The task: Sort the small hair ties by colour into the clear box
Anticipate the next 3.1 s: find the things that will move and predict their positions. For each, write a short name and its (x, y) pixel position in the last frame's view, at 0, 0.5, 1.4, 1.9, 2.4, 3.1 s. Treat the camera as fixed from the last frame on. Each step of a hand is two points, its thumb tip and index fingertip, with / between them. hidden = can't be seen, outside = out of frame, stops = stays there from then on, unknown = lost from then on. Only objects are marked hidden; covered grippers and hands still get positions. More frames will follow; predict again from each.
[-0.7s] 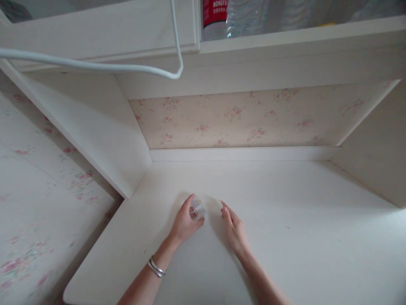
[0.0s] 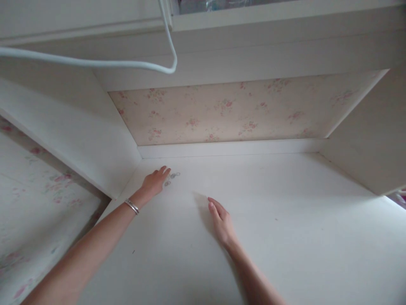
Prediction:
clear plastic box: (202, 202) (202, 204) (194, 222) (199, 235) (204, 240) (204, 244)
small clear plastic tray: (165, 179) (169, 191) (190, 218) hidden hidden hidden
left hand: (158, 182)/(171, 170) (174, 199)/(170, 180) (194, 238)/(189, 210) (190, 225)/(195, 217) (196, 224)/(201, 220) (196, 226)/(197, 216)
right hand: (212, 205)/(207, 199) (202, 215)/(206, 200) (191, 231)/(198, 209) (209, 219)/(204, 212) (213, 222)/(207, 220) (211, 223)/(206, 227)

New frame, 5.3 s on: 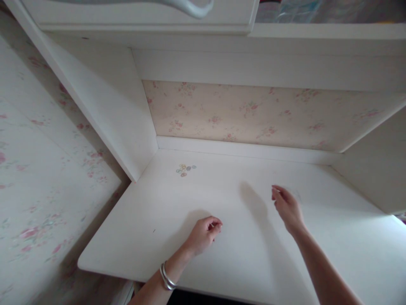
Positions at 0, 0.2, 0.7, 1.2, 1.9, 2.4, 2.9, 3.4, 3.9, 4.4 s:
bunch of coloured hair ties: (185, 169) (185, 169) (185, 169) (185, 169) (186, 165) (217, 188) (221, 196) (224, 196) (226, 198) (226, 203)
left hand: (221, 225)/(223, 227) (221, 224)/(223, 226) (222, 225)/(223, 229) (198, 182)/(197, 180) (194, 166)/(192, 163) (220, 187)/(221, 184) (214, 198)/(216, 193) (220, 194)/(222, 190) (227, 203)/(231, 196) (225, 191)/(229, 191)
right hand: (267, 191)/(264, 190) (237, 203)/(233, 204) (222, 217)/(217, 217) (221, 219)/(216, 220) (227, 213)/(222, 216) (227, 214)/(221, 216) (226, 217)/(221, 218) stops

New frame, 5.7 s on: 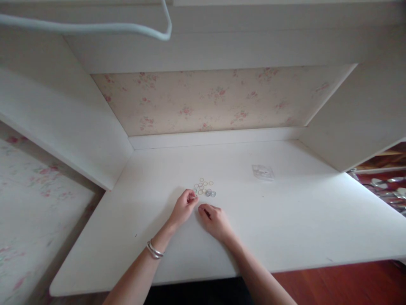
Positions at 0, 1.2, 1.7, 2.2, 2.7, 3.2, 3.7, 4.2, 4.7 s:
pink hair tie: hidden hidden hidden hidden (196, 204) (193, 215) stops
left hand: (197, 197)/(195, 197) (190, 204)/(193, 199) (190, 203)/(193, 205) (186, 207)/(189, 207) (187, 221)/(190, 222) (179, 212)/(182, 212) (180, 212)/(183, 212) (187, 206)/(189, 205) (192, 206)/(193, 207)
right hand: (202, 210)/(199, 214) (206, 194)/(204, 192) (211, 206)/(208, 204) (210, 216)/(205, 214) (196, 208)/(194, 207) (193, 216)/(191, 216) (191, 222)/(188, 222) (207, 214)/(204, 215) (205, 217)/(202, 217)

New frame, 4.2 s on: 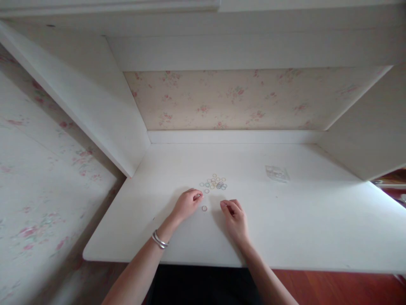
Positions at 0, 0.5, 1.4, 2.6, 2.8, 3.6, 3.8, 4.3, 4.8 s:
pink hair tie: (206, 191) (207, 193) (207, 208) (202, 204) stops
left hand: (203, 196)/(204, 196) (207, 196)/(208, 198) (206, 209)/(208, 210) (195, 199)/(200, 196) (194, 197)/(198, 196) (195, 197)/(198, 196) stops
right hand: (222, 204)/(219, 205) (221, 206)/(217, 207) (220, 206)/(216, 207) (214, 183)/(213, 186) (214, 183)/(213, 186) (217, 182)/(215, 183) (217, 182)/(215, 183) (215, 184)/(215, 187) (215, 183)/(214, 187)

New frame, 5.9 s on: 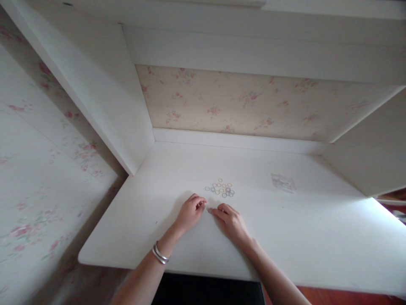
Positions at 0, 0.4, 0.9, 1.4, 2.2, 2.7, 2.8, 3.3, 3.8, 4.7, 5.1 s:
pink hair tie: hidden hidden hidden (216, 187) (212, 210) (211, 210) (210, 209) (210, 209) (210, 209) hidden hidden
pink hair tie: hidden hidden hidden hidden hidden hidden hidden (220, 186) (216, 193) (210, 209) (210, 209)
left hand: (205, 203)/(208, 203) (205, 204)/(208, 203) (220, 188)/(219, 189) (219, 185)/(219, 187) (214, 213)/(216, 213) (214, 210)/(216, 211) (212, 206)/(212, 207) (205, 199)/(205, 201) stops
right hand: (217, 214)/(209, 212) (218, 215)/(211, 213) (235, 204)/(229, 204) (241, 203)/(235, 203) (238, 202)/(233, 203) (234, 201)/(229, 203) (232, 198)/(227, 199) (221, 185)/(219, 188) (219, 193)/(215, 195) (220, 206)/(215, 206) (219, 194)/(216, 195)

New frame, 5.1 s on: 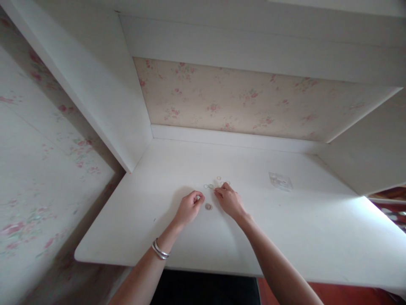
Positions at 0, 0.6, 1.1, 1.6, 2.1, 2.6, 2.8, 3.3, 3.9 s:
yellow hair tie: (215, 191) (217, 205) stops
yellow hair tie: hidden hidden hidden hidden (220, 188) (220, 206) stops
left hand: (204, 198)/(204, 200) (205, 198)/(205, 200) (207, 199)/(206, 200) (221, 193)/(221, 194) (224, 191)/(222, 193) (223, 206)/(222, 210) (222, 208)/(222, 212) (206, 191)/(206, 191) (200, 192)/(200, 194)
right hand: (218, 192)/(215, 193) (221, 206)/(217, 207) (227, 211)/(222, 211) (237, 213)/(231, 213) (239, 213)/(232, 213) (238, 213)/(231, 212) (238, 213)/(231, 212) (237, 206)/(231, 206) (225, 184)/(223, 187)

